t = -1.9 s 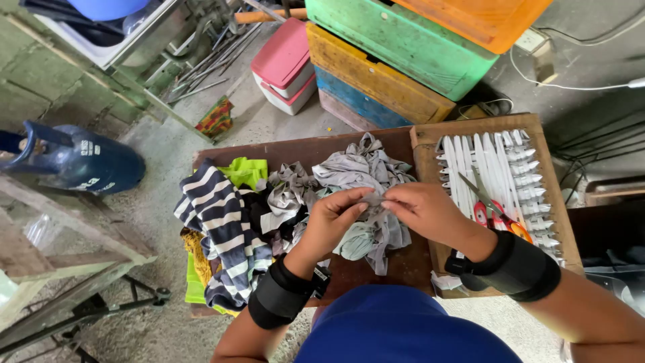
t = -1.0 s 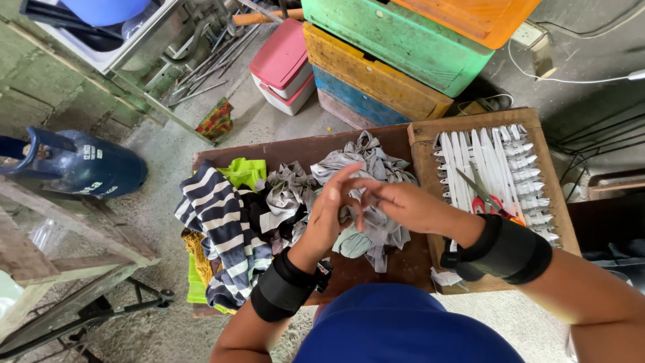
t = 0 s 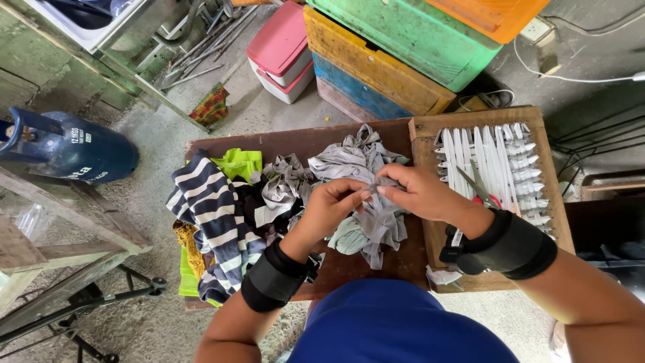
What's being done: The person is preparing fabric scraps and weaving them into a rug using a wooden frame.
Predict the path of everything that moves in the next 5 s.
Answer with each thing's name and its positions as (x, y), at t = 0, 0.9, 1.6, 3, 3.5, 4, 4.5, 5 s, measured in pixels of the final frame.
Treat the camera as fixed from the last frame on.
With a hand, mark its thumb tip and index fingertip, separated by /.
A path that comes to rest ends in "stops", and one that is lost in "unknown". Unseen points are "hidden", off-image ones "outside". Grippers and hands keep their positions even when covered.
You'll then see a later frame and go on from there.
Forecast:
gray fabric strip: (373, 189) (368, 178) (366, 182) (364, 185) (362, 187) (360, 184) (373, 195) (375, 203)
left hand: (364, 196)/(369, 193) (354, 182)/(359, 176) (361, 189)/(364, 181) (354, 186)/(357, 180) (358, 191)/(363, 184) (352, 186)/(357, 178) (368, 209)/(377, 202) (372, 209)/(377, 196)
right hand: (380, 192)/(379, 186) (382, 179)/(379, 186) (372, 193)/(369, 187) (372, 196)/(371, 183) (365, 194)/(368, 184) (365, 198)/(367, 190) (382, 197)/(375, 197) (377, 211)/(376, 205)

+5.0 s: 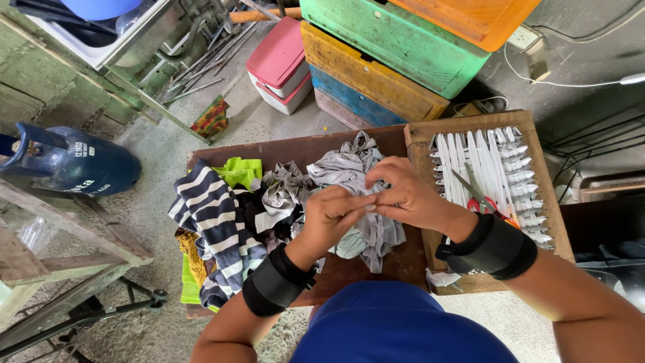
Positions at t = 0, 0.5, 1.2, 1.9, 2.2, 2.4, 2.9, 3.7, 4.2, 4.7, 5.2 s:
gray fabric strip: (372, 205) (367, 199) (369, 193) (372, 187) (382, 187) (382, 191) (377, 195) (380, 205) (384, 228) (395, 226) (423, 210)
left hand: (369, 211)/(373, 197) (368, 208)/(368, 190) (363, 200)/(363, 193) (368, 192)/(366, 185) (370, 195)/(375, 183) (367, 201)/(375, 187) (380, 207)/(372, 194) (365, 208)/(360, 204) (352, 231)/(351, 223) (347, 220)/(346, 215) (418, 205)/(420, 201)
right hand: (374, 213)/(372, 207) (374, 206)/(372, 201) (373, 198)/(377, 193) (378, 190)/(376, 184) (386, 191)/(386, 186) (388, 195)/(386, 193) (385, 199)/(378, 194) (395, 210)/(398, 204) (415, 230)/(418, 220) (448, 219)/(445, 213) (443, 198)/(442, 192)

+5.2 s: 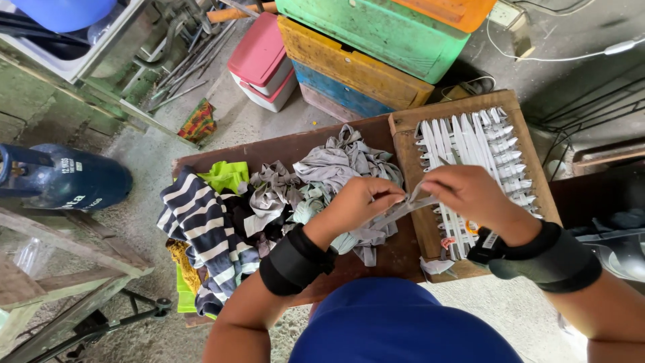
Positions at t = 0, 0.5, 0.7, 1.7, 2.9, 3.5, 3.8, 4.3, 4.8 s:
gray fabric strip: (405, 205) (363, 193) (359, 185) (347, 193) (349, 190) (352, 194) (354, 200) (317, 210) (331, 207)
orange-handled scissors: (472, 224) (469, 200) (468, 202) (484, 200) (354, 164) (354, 163) (342, 166) (407, 177) (409, 202)
left hand: (399, 200)/(401, 196) (370, 196)/(369, 180) (367, 190)/(367, 169) (347, 190)/(347, 181) (348, 195)/(347, 185) (350, 204)/(350, 195) (352, 209)/(356, 202) (326, 207)/(328, 191) (338, 214)/(341, 193)
right hand: (425, 191)/(423, 184) (472, 228)/(478, 218) (477, 222)/(484, 219) (488, 210)/(490, 209) (358, 189)/(358, 154) (362, 189)/(360, 153) (350, 191)/(345, 158) (427, 205)/(413, 172) (432, 230)/(410, 196)

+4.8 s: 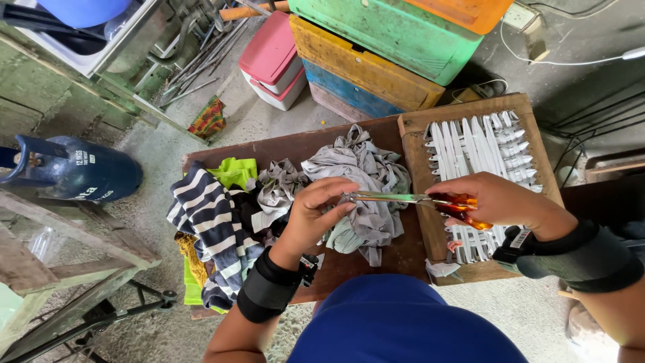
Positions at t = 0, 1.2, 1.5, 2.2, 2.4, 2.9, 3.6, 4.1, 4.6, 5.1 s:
gray fabric strip: (346, 201) (353, 213) (354, 214) (397, 199) (394, 194) (375, 197) (385, 189) (355, 202) (348, 201) (357, 217)
orange-handled scissors: (423, 199) (409, 213) (406, 213) (417, 176) (413, 176) (374, 188) (393, 159) (436, 175) (424, 199) (418, 214)
left hand: (352, 208)/(356, 187) (356, 219)/(363, 202) (358, 220)/(365, 203) (391, 208)/(405, 173) (389, 201)/(398, 176) (382, 193)/(394, 174) (383, 197)/(383, 176) (356, 201)/(365, 185) (352, 207)/(362, 180) (356, 221)/(369, 197)
right hand: (446, 227)/(424, 193) (429, 237)/(411, 211) (426, 241)/(406, 211) (427, 210)/(423, 174) (418, 206)/(415, 173) (386, 209)/(379, 175) (394, 187)/(398, 152) (444, 204)/(436, 170) (443, 225)/(428, 192) (437, 245)/(415, 216)

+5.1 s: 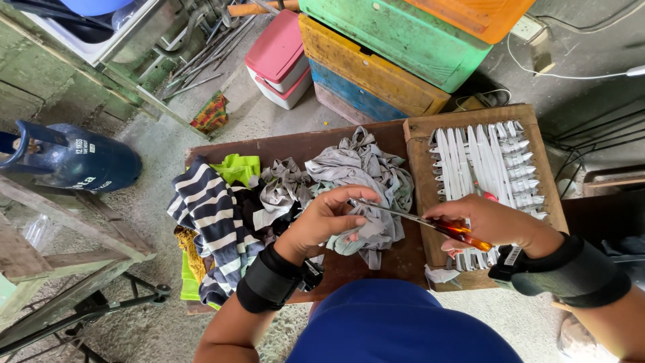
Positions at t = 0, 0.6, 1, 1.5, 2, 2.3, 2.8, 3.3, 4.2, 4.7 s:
gray fabric strip: (363, 220) (370, 231) (337, 212) (312, 217) (374, 243) (358, 212) (429, 188) (359, 203) (366, 211) (368, 221)
orange-handled scissors: (423, 221) (417, 232) (423, 216) (505, 192) (504, 198) stops
ball of wound gray fabric: hidden hidden hidden (305, 231) (307, 235) (307, 238) (309, 241) (317, 217) (347, 220) (349, 201)
left hand: (362, 224)/(375, 200) (371, 236)/(389, 215) (328, 205)/(333, 177) (253, 194)/(255, 180) (349, 246)/(375, 242) (326, 220)/(335, 191) (309, 236)/(302, 222) (322, 233)/(316, 195) (370, 246)/(348, 196) (333, 209)/(344, 177)
right hand: (441, 252)/(420, 222) (435, 268)/(408, 228) (430, 249)/(421, 219) (509, 219)/(521, 204) (420, 230)/(400, 185) (385, 221)/(379, 209) (490, 165)/(494, 160) (381, 216)/(370, 178) (370, 221)/(370, 219) (389, 224)/(382, 231)

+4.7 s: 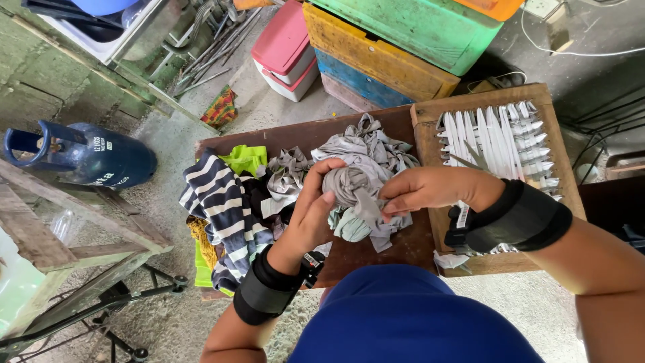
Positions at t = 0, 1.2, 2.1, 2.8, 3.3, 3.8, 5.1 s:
gray fabric strip: (370, 209) (386, 189) (369, 206) (370, 215) (362, 202) (364, 200) (370, 198)
ball of wound gray fabric: (347, 188) (380, 208) (363, 177) (364, 185) (351, 176) (351, 189) (353, 190)
left hand: (331, 195)/(343, 164) (378, 235)/(379, 191) (338, 180)/(355, 158) (341, 189)/(356, 165) (344, 182)/(341, 156) (356, 198)/(349, 168) (352, 197)/(350, 170)
right hand: (390, 211)/(384, 219) (388, 189)/(385, 196) (377, 210)/(378, 213) (371, 213)/(376, 223) (366, 214)/(379, 212) (371, 207)/(380, 206) (378, 198)/(381, 199)

